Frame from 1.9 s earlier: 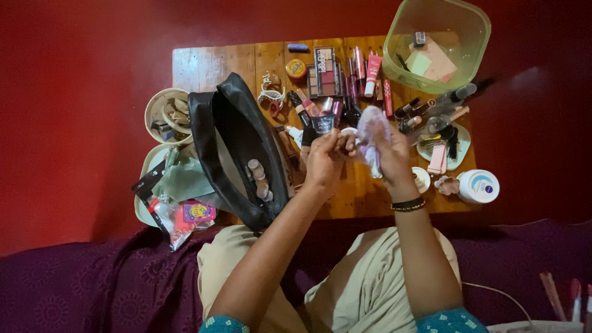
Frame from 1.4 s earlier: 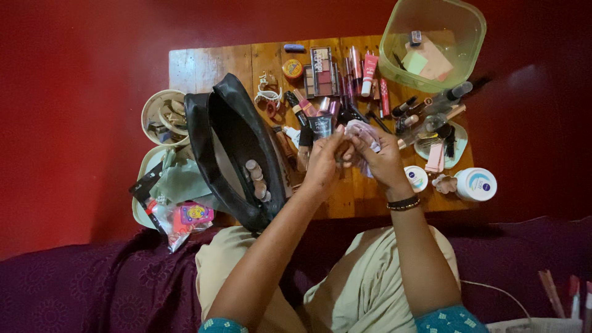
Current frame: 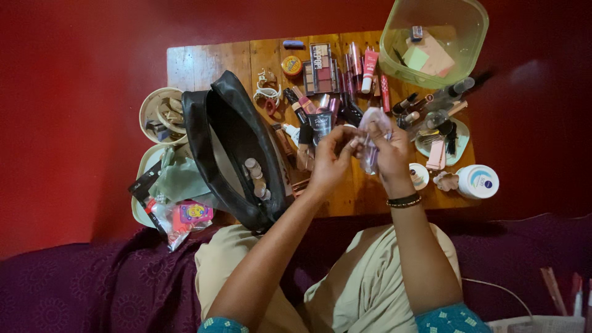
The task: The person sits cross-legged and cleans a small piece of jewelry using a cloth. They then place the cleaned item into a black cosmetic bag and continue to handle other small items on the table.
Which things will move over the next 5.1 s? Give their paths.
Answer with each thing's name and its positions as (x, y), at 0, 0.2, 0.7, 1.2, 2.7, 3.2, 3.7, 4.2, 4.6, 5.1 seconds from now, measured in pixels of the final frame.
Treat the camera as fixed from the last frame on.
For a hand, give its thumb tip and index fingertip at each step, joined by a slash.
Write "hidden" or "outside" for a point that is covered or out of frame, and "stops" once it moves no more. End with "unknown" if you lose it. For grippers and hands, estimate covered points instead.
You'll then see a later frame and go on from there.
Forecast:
lilac and white cloth: (373, 135) (371, 132) (368, 135) (370, 137) (346, 164) stops
pink beaded bracelet: (359, 142) (357, 140) (351, 135) (350, 137) (339, 142) (341, 122) (325, 147) (320, 166) (322, 167) (312, 168)
left hand: (357, 141)/(361, 137) (353, 136)/(358, 132) (344, 130)/(350, 131) (339, 130)/(346, 133) (333, 131)/(346, 135) (341, 145)/(354, 121) (338, 134)/(313, 97) (371, 145)/(298, 95) (348, 172)/(343, 122) (334, 139)/(328, 110)
right hand: (370, 125)/(364, 121) (376, 120)/(368, 119) (362, 131)/(357, 127) (365, 125)/(359, 128) (342, 160)/(343, 135) (349, 142)/(348, 134) (340, 148)/(340, 140) (374, 142)/(361, 145) (389, 127)/(370, 127) (324, 176)/(328, 160)

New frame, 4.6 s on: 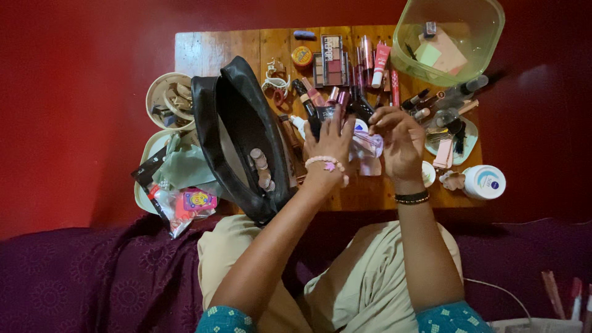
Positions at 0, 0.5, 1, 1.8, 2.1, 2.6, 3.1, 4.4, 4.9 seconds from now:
pink beaded bracelet: (327, 162) (319, 162) (314, 170) (313, 168) (315, 167) (315, 167) (312, 164) (328, 148) (367, 128)
left hand: (353, 168)/(351, 118) (341, 134)/(338, 105) (330, 123)/(326, 108) (336, 124)/(337, 110) (335, 128)/(338, 115) (347, 147)/(343, 119) (345, 128)/(339, 111) (348, 139)/(358, 125) (359, 139)/(369, 129)
right hand: (401, 124)/(380, 124) (332, 170)/(337, 155) (328, 176)/(330, 160) (336, 172)/(333, 164) (344, 169)/(340, 165) (342, 155)/(344, 146) (340, 159)/(346, 153) (351, 149)/(355, 143) (372, 127)/(375, 125)

